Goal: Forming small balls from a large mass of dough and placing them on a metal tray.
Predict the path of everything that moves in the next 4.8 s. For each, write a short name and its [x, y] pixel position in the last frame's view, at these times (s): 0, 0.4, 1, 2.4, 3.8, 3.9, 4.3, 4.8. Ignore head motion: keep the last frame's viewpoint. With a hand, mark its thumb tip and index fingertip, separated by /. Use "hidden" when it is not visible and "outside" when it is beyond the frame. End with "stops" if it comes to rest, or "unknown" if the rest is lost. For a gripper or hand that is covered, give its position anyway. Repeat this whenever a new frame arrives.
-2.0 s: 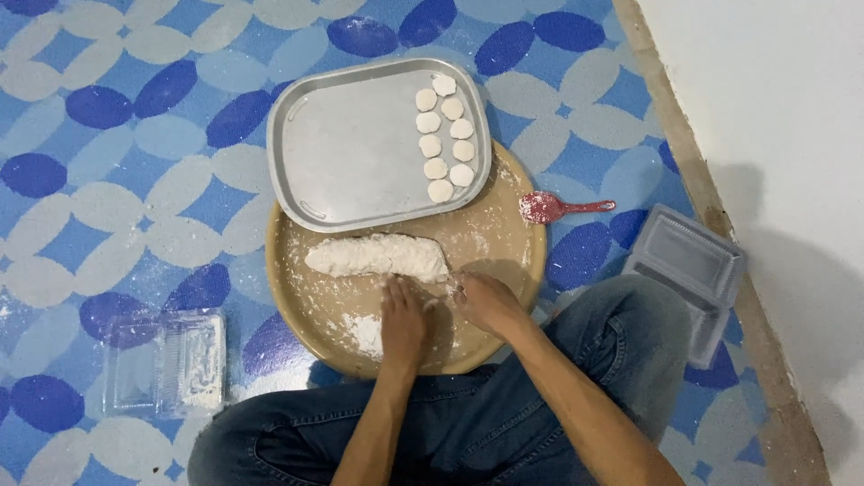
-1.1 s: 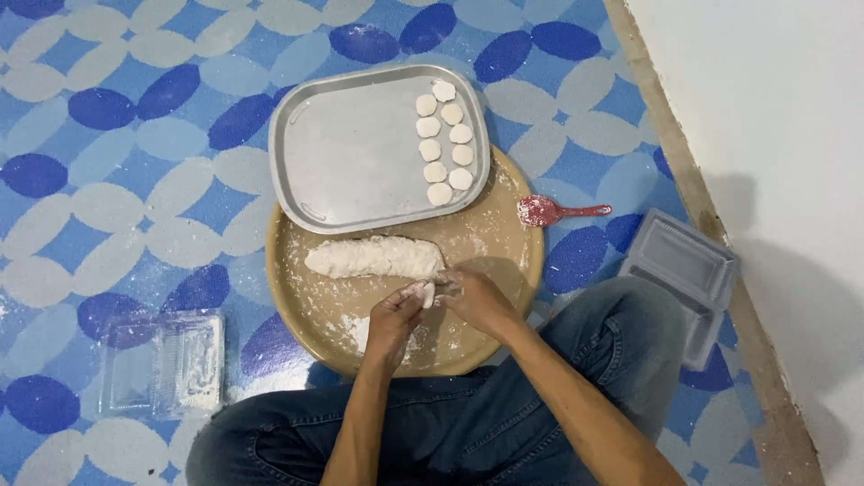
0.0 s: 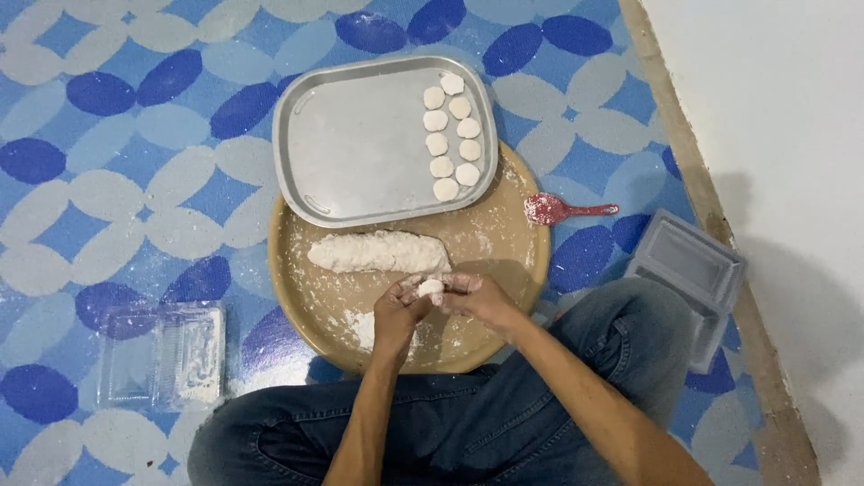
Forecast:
left hand: [438, 300]/[425, 277] [426, 289]/[426, 282] [425, 285]/[426, 278] [445, 298]/[433, 273] [425, 288]/[431, 280] [417, 290]/[427, 283] [419, 288]/[433, 292] [420, 283]/[431, 287]
right hand: [438, 298]/[438, 284] [438, 303]/[435, 272] [445, 293]/[439, 271] [441, 292]/[438, 264] [442, 296]/[444, 258] [442, 292]/[444, 256] [447, 296]/[447, 260] [446, 299]/[442, 264]

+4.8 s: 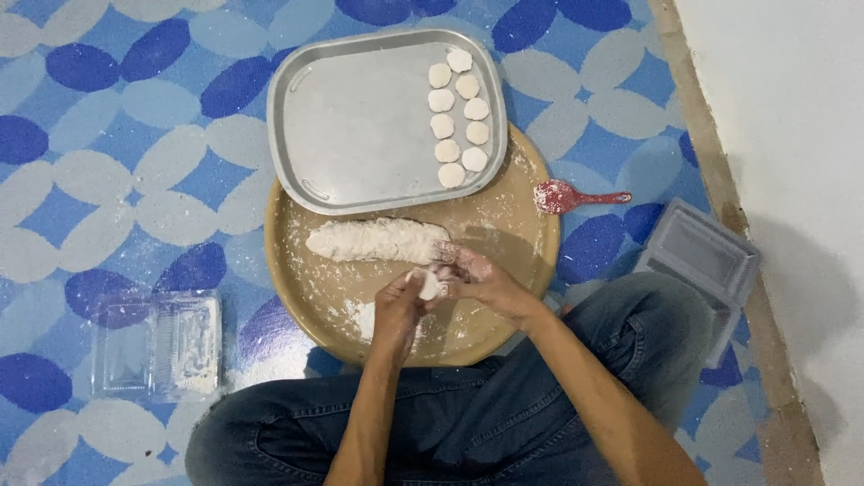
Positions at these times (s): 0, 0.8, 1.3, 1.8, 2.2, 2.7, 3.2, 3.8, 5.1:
left hand: [418, 274]/[429, 278] [412, 268]/[416, 269] [417, 277]/[421, 260] [421, 279]/[419, 264] [425, 281]/[427, 260] [422, 280]/[417, 263] [430, 280]/[421, 265] [418, 276]/[407, 260] [431, 279]/[429, 271]
right hand: [445, 291]/[440, 255] [439, 285]/[438, 273] [449, 281]/[441, 273] [433, 286]/[433, 255] [446, 283]/[442, 266] [442, 282]/[439, 265] [445, 280]/[443, 260] stops

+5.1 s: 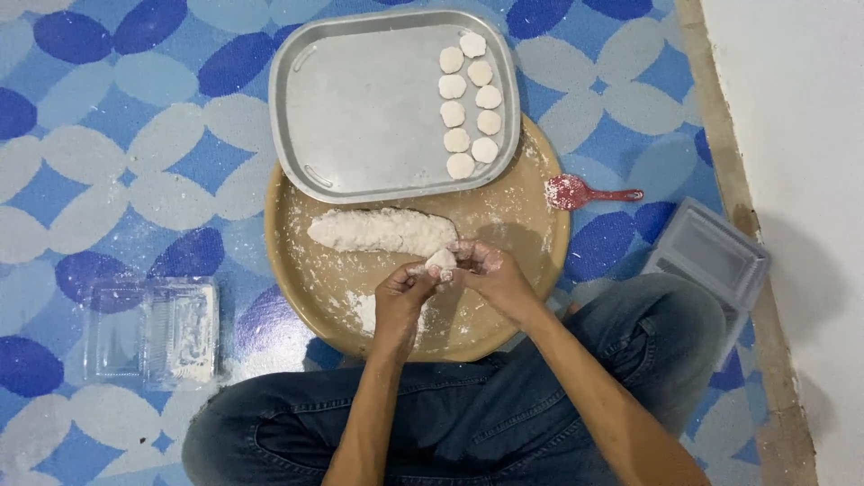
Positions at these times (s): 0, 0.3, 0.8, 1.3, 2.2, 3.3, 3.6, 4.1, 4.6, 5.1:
left hand: [436, 273]/[433, 265] [432, 272]/[427, 261] [428, 267]/[423, 259] [442, 276]/[436, 264] [435, 269]/[432, 259] [435, 268]/[427, 256] [424, 264]/[420, 253] [439, 291]/[437, 268] [436, 275]/[442, 266] [437, 280]/[436, 274]
right hand: [449, 274]/[450, 249] [454, 270]/[453, 249] [451, 272]/[451, 252] [454, 270]/[454, 245] [444, 275]/[448, 253] [451, 266]/[449, 243] [451, 265]/[452, 243] [462, 259]/[457, 236] [470, 263]/[465, 242] [468, 266]/[460, 241]

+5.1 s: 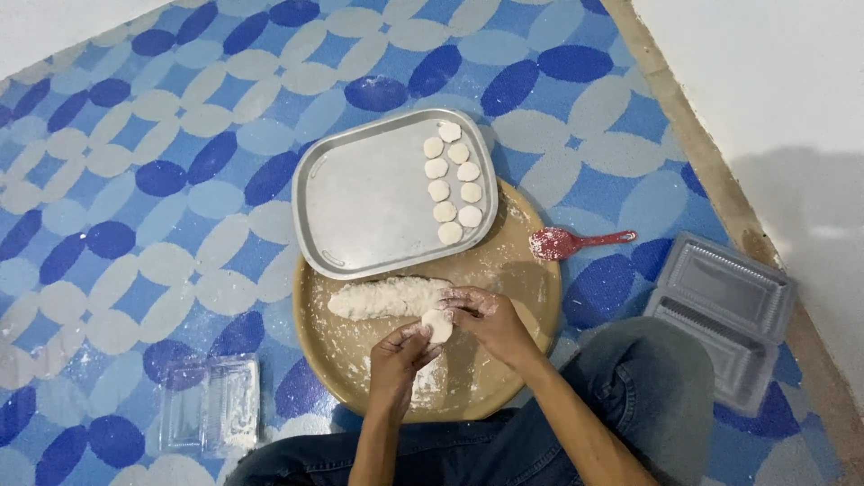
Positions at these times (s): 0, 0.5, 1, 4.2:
small white dough piece: [437, 325] [435, 330] [430, 328] [423, 129]
left hand: [425, 333]/[428, 327] [426, 331]/[427, 320] [422, 328]/[427, 324] [432, 170]/[440, 153]

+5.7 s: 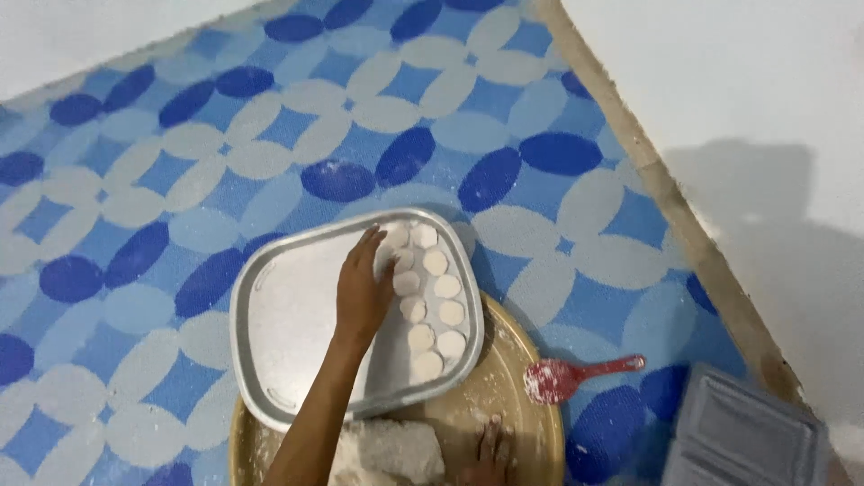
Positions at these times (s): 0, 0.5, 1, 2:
left hand: [394, 266]/[386, 236] [412, 472]/[435, 430] [410, 484]/[420, 443] [441, 468]/[434, 437]
right hand: [460, 456]/[478, 427] [470, 463]/[482, 418] [429, 473]/[437, 434] outside/[438, 448]

